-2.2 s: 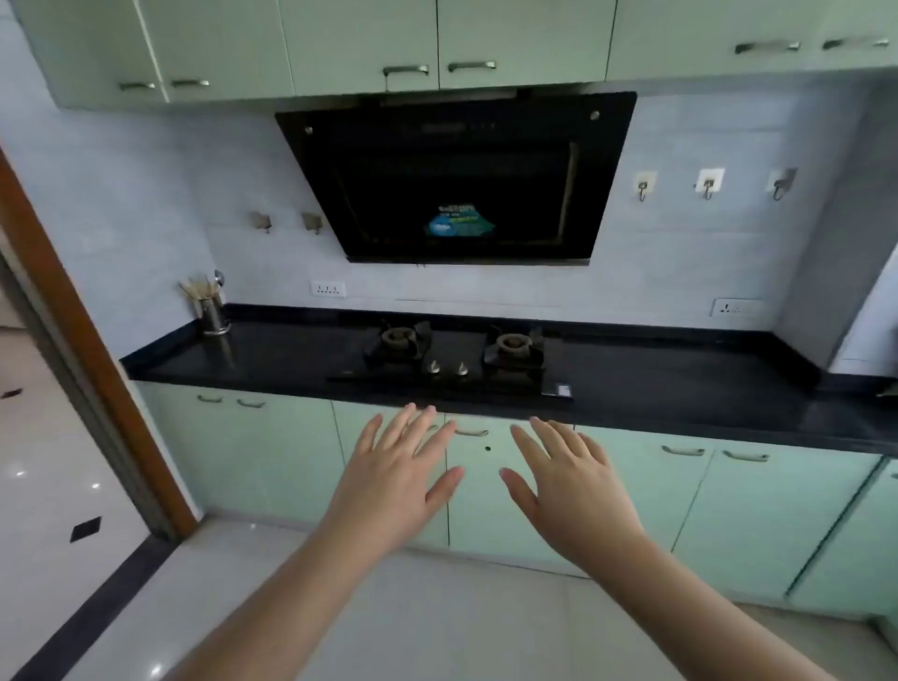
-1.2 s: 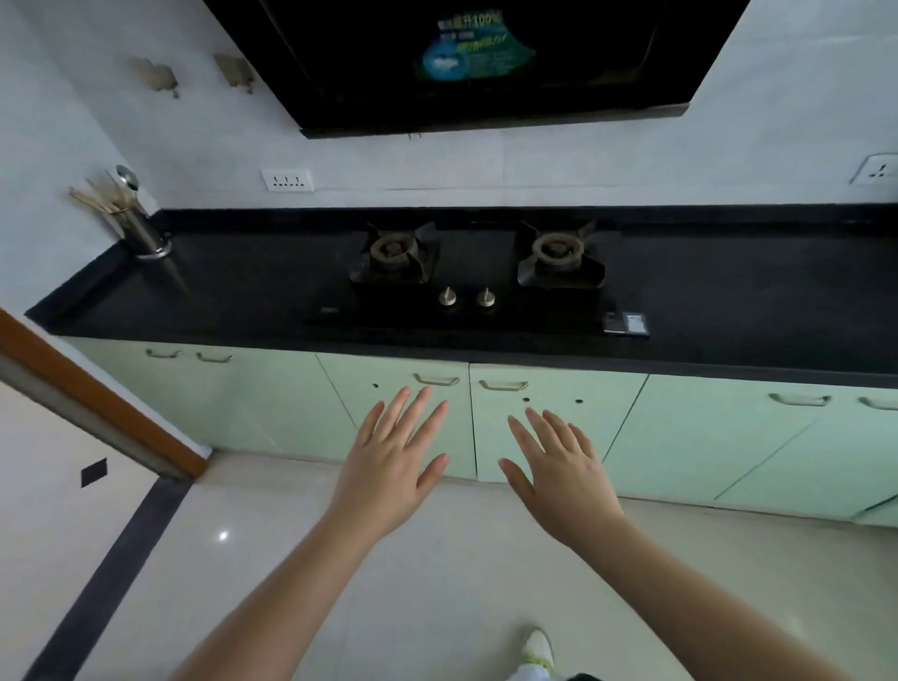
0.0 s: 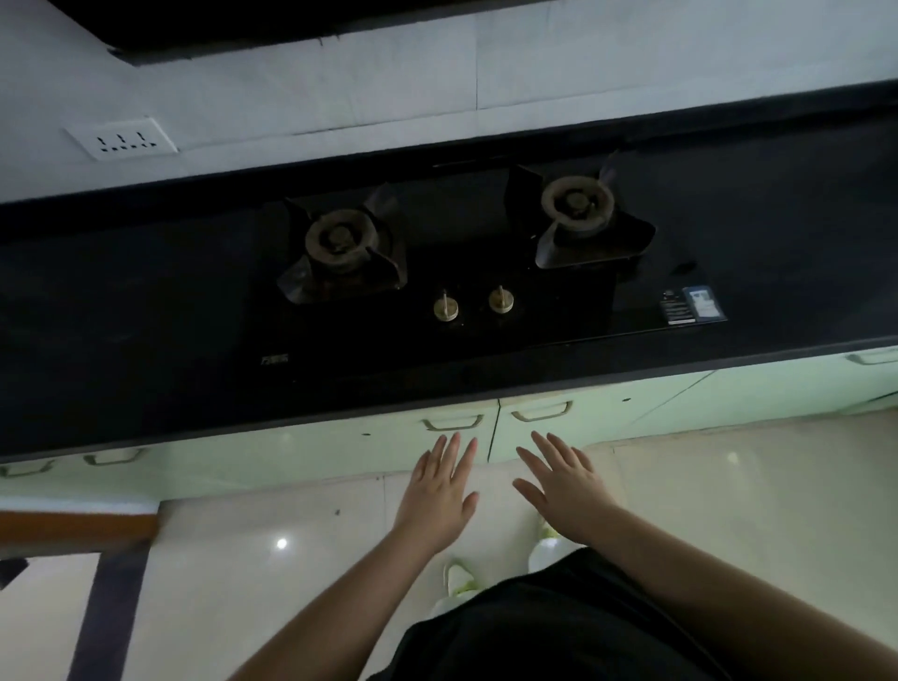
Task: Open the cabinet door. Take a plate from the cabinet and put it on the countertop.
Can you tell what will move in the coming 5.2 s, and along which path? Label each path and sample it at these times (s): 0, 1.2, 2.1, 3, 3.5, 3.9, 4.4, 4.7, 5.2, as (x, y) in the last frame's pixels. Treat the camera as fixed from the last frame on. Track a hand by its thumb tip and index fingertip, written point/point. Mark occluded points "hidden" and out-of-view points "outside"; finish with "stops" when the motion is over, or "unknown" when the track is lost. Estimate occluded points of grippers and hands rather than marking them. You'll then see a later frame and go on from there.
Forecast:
pale green cabinet door: (400, 440) (427, 442) (382, 485) (360, 516) (329, 549) (297, 556) (298, 562) (295, 549) (295, 549)
pale green cabinet door: (589, 414) (591, 418) (635, 457) (702, 481) stops
left hand: (475, 485)/(467, 436) (470, 466)/(466, 443) (453, 556)/(435, 553) (408, 635)/(392, 612) outside outside outside (325, 677)/(318, 619) (409, 555)/(394, 509)
right hand: (514, 477)/(520, 439) (526, 462)/(534, 437) (620, 553)/(635, 545) (700, 628)/(698, 567) (525, 659)/(522, 587) outside/(408, 611) outside/(412, 625) (448, 657)/(452, 585) (492, 531)/(487, 478)

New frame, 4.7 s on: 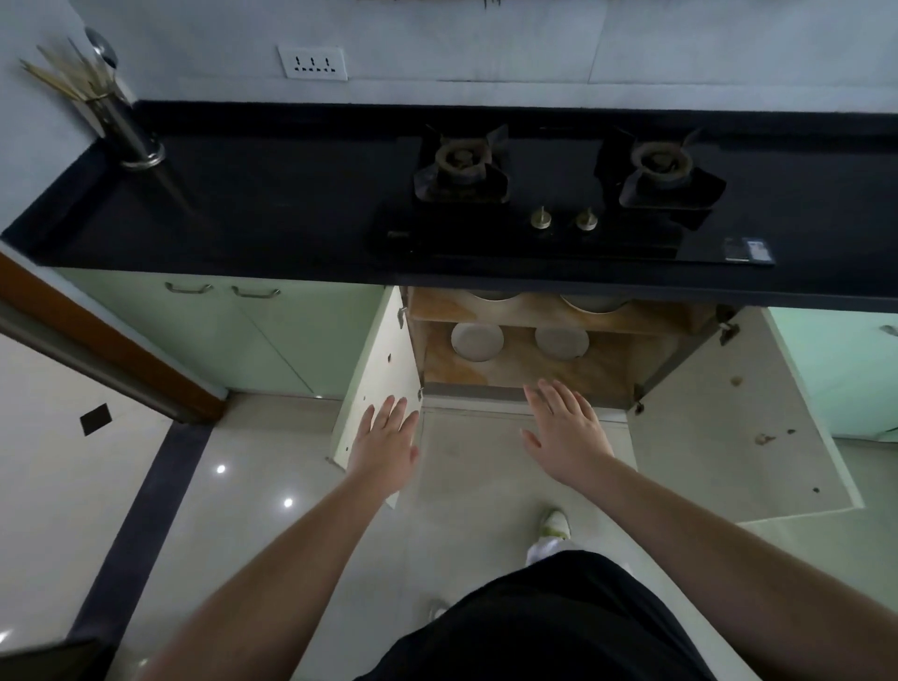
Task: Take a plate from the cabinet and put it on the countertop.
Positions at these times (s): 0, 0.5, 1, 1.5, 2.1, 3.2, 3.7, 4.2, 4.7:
white plate with cartoon cats: (494, 295) (494, 295) (494, 295) (494, 295) (494, 295) (494, 295) (494, 295) (494, 300) (497, 319)
left hand: (414, 441)/(412, 407) (483, 389)/(474, 357) (472, 373)/(466, 346) (481, 357)/(473, 334) (477, 342)/(476, 319) (478, 331)/(475, 321) (484, 332)/(475, 320) (460, 301)/(460, 295) (453, 307)/(460, 308)
right hand: (522, 423)/(530, 379) (556, 376)/(556, 342) (523, 362)/(528, 332) (510, 350)/(517, 324) (503, 340)/(506, 322) (493, 330)/(506, 320) (516, 291)/(515, 297) (516, 302)/(518, 296) (525, 320)/(523, 311)

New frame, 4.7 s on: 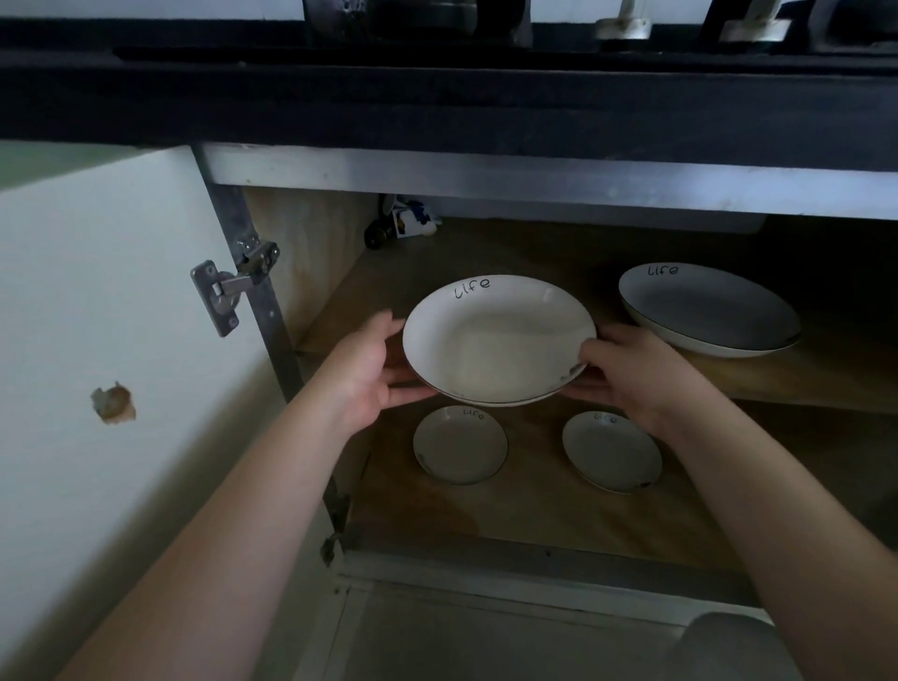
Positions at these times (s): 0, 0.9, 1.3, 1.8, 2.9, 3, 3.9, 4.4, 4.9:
white plate with cartoon cats: (500, 340) (527, 378) (568, 472) hidden hidden hidden hidden hidden hidden
left hand: (392, 314)/(413, 325) (411, 392)/(417, 363) (378, 566)/(362, 466) unknown
right hand: (571, 354)/(562, 336) (615, 414)/(607, 350) (763, 585)/(691, 424) unknown

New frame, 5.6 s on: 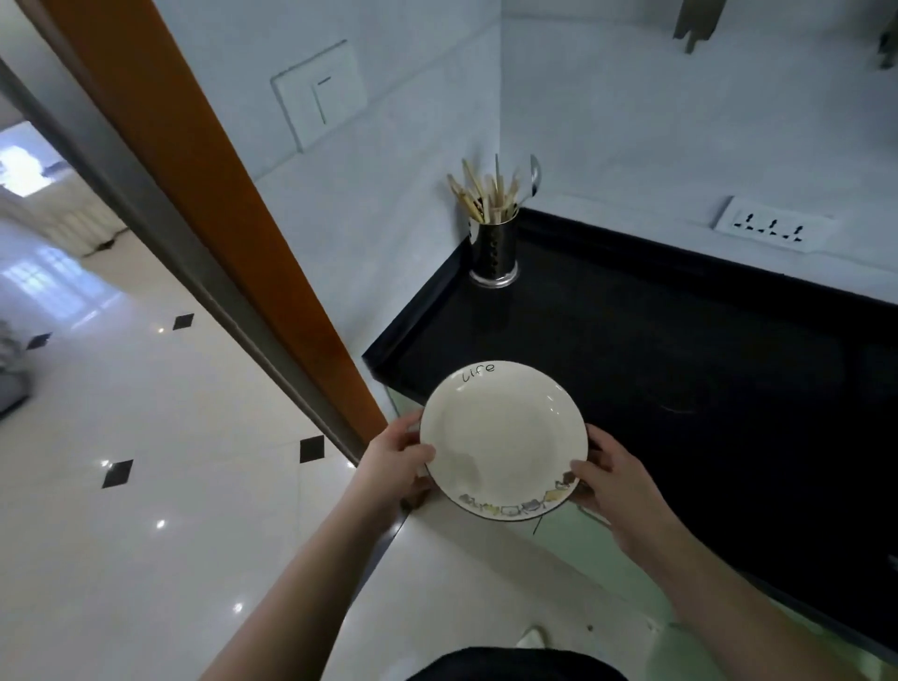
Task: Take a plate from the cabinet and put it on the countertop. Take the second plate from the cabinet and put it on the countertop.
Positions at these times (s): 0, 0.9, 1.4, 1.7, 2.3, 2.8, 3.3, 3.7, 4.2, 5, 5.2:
white plate with cartoon cats: (504, 440) (488, 343) (504, 332) stops
left hand: (434, 456)/(436, 412) (440, 344)/(447, 327) (457, 334)/(464, 317) (461, 332)/(467, 313) (464, 327)/(466, 311) (461, 328)/(462, 314) (445, 320)/(449, 310) (524, 366)/(532, 367) (598, 466)/(627, 437) (662, 667)/(719, 646) outside
right hand: (570, 466)/(566, 424) (529, 371)/(548, 352) (543, 358)/(561, 340) (545, 359)/(561, 343) (534, 368)/(561, 356) (552, 361)/(561, 353) (557, 369)/(569, 368) (590, 414)/(594, 407) (674, 528)/(702, 505) outside outside

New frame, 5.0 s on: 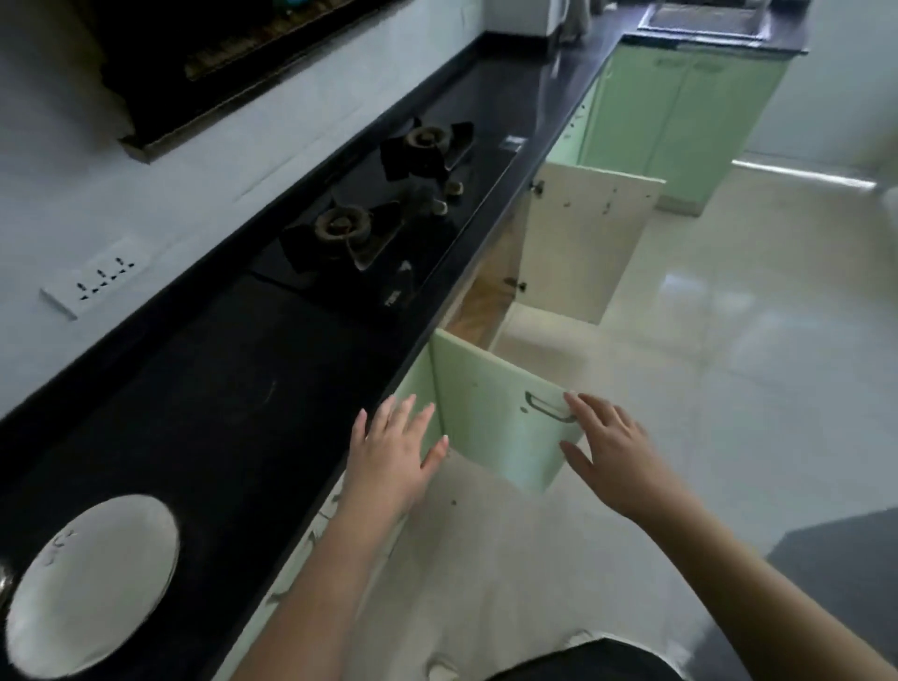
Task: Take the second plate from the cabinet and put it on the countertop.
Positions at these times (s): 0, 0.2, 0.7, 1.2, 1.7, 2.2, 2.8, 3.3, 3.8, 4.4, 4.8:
left hand: (441, 432)/(428, 396) (538, 411)/(523, 375) (672, 396)/(661, 363) (704, 309)/(699, 286) (746, 272)/(739, 253) (754, 228)/(738, 212) (638, 184)/(622, 173) (606, 173)/(586, 167) (595, 170)/(568, 172) (581, 206)/(555, 205) (557, 225)/(534, 225)
right hand: (563, 442)/(570, 394) (650, 440)/(663, 393) (782, 418)/(801, 385) (784, 335)/(800, 309) (836, 297)/(850, 276) (832, 246)/(831, 228) (701, 185)/(690, 167) (647, 155)/(632, 139) (616, 155)/(595, 146) (598, 178)/(575, 167) (576, 199)/(556, 193)

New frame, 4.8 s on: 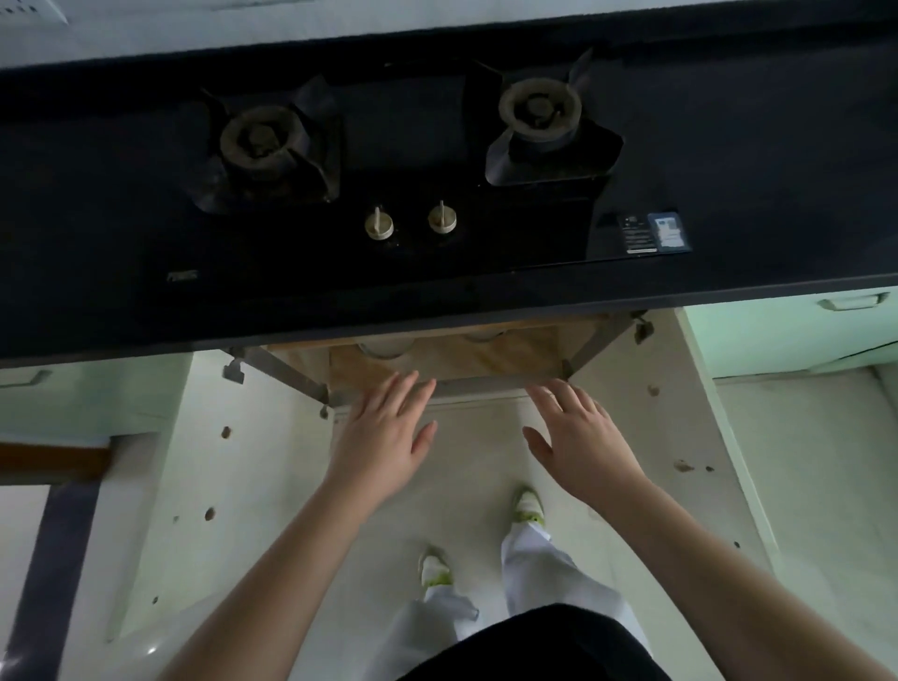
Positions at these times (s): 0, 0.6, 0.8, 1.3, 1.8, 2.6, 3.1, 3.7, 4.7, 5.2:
white plate with cartoon cats: (483, 305) (483, 305) (483, 305) (483, 305) (483, 305) (483, 305) (487, 311) (478, 326) (439, 371) (409, 453)
left hand: (432, 423)/(427, 383) (463, 372)/(457, 343) (463, 355)/(454, 326) (461, 346)/(453, 327) (469, 346)/(456, 326) (447, 319)/(448, 311) (434, 292)/(429, 283) (436, 314)/(429, 295) (398, 394)/(390, 376) (357, 489)/(356, 462)
right hand: (526, 425)/(531, 381) (512, 356)/(514, 330) (505, 347)/(509, 321) (501, 336)/(508, 319) (499, 338)/(505, 317) (526, 285)/(529, 279) (515, 303)/(523, 283) (517, 300)/(524, 279) (488, 360)/(476, 349) (479, 437)/(464, 422)

